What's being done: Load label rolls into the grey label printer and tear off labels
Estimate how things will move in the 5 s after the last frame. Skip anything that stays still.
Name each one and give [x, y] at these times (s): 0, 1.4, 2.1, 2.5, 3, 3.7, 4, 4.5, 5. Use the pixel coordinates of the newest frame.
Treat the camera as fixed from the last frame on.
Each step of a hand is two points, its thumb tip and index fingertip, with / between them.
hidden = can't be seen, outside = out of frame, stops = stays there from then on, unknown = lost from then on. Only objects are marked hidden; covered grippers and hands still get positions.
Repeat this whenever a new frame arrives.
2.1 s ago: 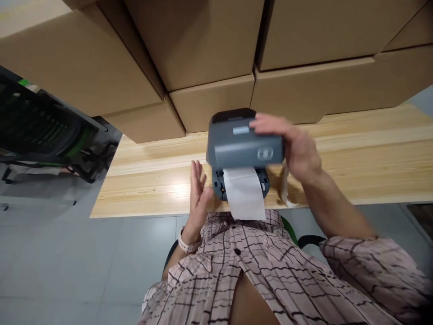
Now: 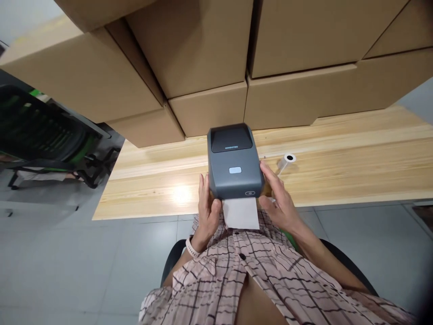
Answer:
grey label printer with hinged lid: [233, 162] [230, 123] [230, 133] [231, 132] [230, 134] [229, 131] stops
large white label roll: [241, 213] [228, 154] [266, 133] stops
small white paper roll: [288, 161] [288, 161] [288, 161] [288, 161] [262, 161] [226, 161] [227, 161] [230, 162] [230, 161]
left hand: [218, 199]/[208, 176] [213, 164]/[204, 138] [213, 163]/[209, 140] [213, 164]/[211, 141] [214, 163]/[212, 141] [215, 163]/[213, 142] [216, 162]/[213, 142] [219, 158]/[213, 142] [220, 157]/[214, 142]
right hand: [257, 200]/[259, 165] [230, 165]/[207, 138] [259, 141]/[256, 112] [294, 158]/[286, 144] unknown

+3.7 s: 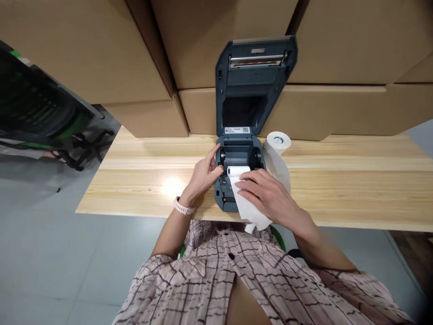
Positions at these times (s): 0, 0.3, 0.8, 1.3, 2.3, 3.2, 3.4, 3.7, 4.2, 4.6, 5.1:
grey label printer with hinged lid: [240, 135] [240, 137] [239, 136] [240, 134] [241, 135] [249, 132] [248, 148] [247, 169] stops
small white paper roll: [238, 172] [239, 172] [241, 172] [240, 170] [240, 171] [245, 173] [245, 173] [245, 173] [249, 222] stops
left hand: [220, 167]/[220, 144] [221, 166]/[220, 144] [225, 163]/[220, 144] [226, 163]/[221, 145] [230, 162]/[221, 144] [204, 156]/[204, 146] [190, 170]/[189, 151] [225, 203]/[242, 184] [238, 231]/[238, 210] [241, 219]/[245, 221] [197, 184]/[196, 174]
right hand: [239, 189]/[235, 182] [235, 192]/[235, 189] [227, 197]/[229, 189] [224, 216]/[223, 195] [221, 218]/[218, 197] [246, 194]/[235, 170] unknown

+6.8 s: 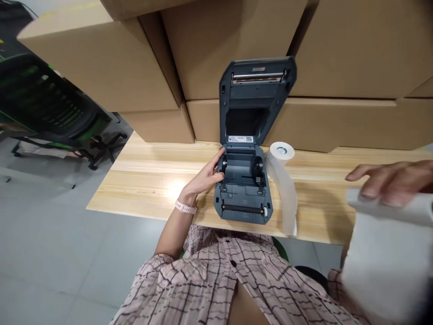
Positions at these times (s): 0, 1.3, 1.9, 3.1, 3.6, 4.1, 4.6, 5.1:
grey label printer with hinged lid: [244, 144] [242, 138] [242, 139] [243, 142] [245, 140] [250, 154] [245, 178] [245, 178]
large white label roll: [281, 156] [260, 154] [240, 170] stops
small white paper roll: [386, 202] [295, 173] stops
left hand: [230, 176]/[228, 147] [227, 175]/[222, 144] [227, 175]/[223, 145] [230, 171]/[225, 146] [238, 205]/[219, 168] [234, 207]/[205, 167] [230, 199]/[208, 167] [223, 208]/[211, 181]
right hand: [393, 189]/[364, 177] [261, 172]/[249, 148] [231, 182]/[232, 168] [234, 217]/[225, 199] [289, 154]/[279, 132] unknown

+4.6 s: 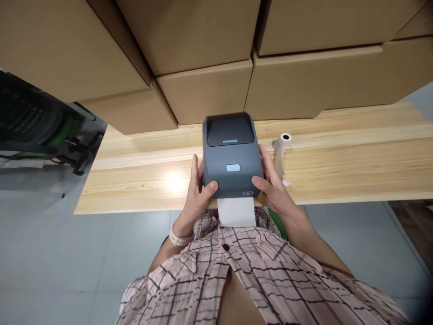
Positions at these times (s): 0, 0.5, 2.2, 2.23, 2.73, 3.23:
grey label printer with hinged lid: [231, 155] [232, 155] [232, 135] [231, 131] [225, 110] [226, 114]
left hand: [218, 178]/[194, 151] [213, 188]/[198, 164] [191, 168]/[196, 140] [189, 158]/[194, 133] [217, 156]/[208, 128] [209, 158]/[207, 133]

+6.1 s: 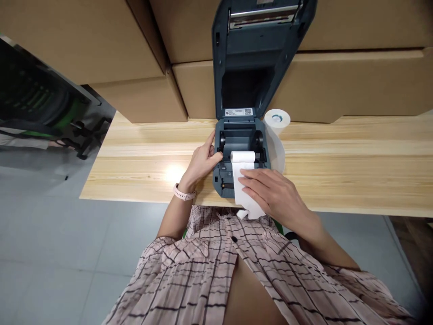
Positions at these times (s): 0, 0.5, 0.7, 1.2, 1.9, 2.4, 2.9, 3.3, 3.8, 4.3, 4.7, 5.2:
grey label printer with hinged lid: [241, 113] [241, 114] [241, 114] [241, 113] [241, 113] [242, 114] [243, 133] [243, 154] [245, 155] [243, 157] [243, 153] [253, 140]
small white paper roll: [243, 157] [243, 157] [242, 157] [242, 157] [242, 158] [243, 160] [243, 160] [243, 160] [243, 160] [245, 202] [242, 160] [242, 160]
left hand: [220, 155]/[218, 130] [229, 151]/[219, 130] [230, 151]/[221, 129] [231, 152]/[222, 130] [231, 151]/[222, 130] [230, 152]/[222, 130] [211, 187]/[222, 186] [229, 173]/[211, 143] [223, 197]/[207, 166] [236, 200]/[238, 202] [207, 199]/[206, 181] [209, 142]/[207, 134]
right hand: [246, 186]/[237, 182] [246, 188]/[237, 183] [246, 188]/[236, 184] [244, 189]/[235, 183] [242, 189]/[234, 183] [269, 159]/[264, 136] unknown

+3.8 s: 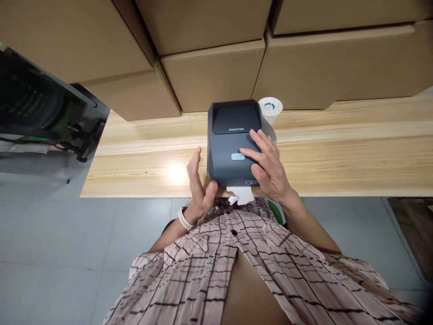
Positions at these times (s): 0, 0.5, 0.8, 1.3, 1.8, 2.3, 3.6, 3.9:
grey label printer with hinged lid: [236, 144] [235, 145] [234, 141] [236, 122] [233, 101] stops
small white paper roll: [241, 194] [241, 191] [233, 148] [233, 148] [233, 148] [234, 147] [295, 131] [295, 131]
left hand: [217, 186]/[199, 156] [232, 189]/[234, 192] [201, 188]/[198, 170] [202, 134]/[200, 126] [224, 143]/[213, 115] [219, 144]/[209, 113] stops
right hand: [252, 166]/[235, 151] [252, 164]/[237, 157] [240, 173]/[233, 162] [272, 140]/[275, 58] unknown

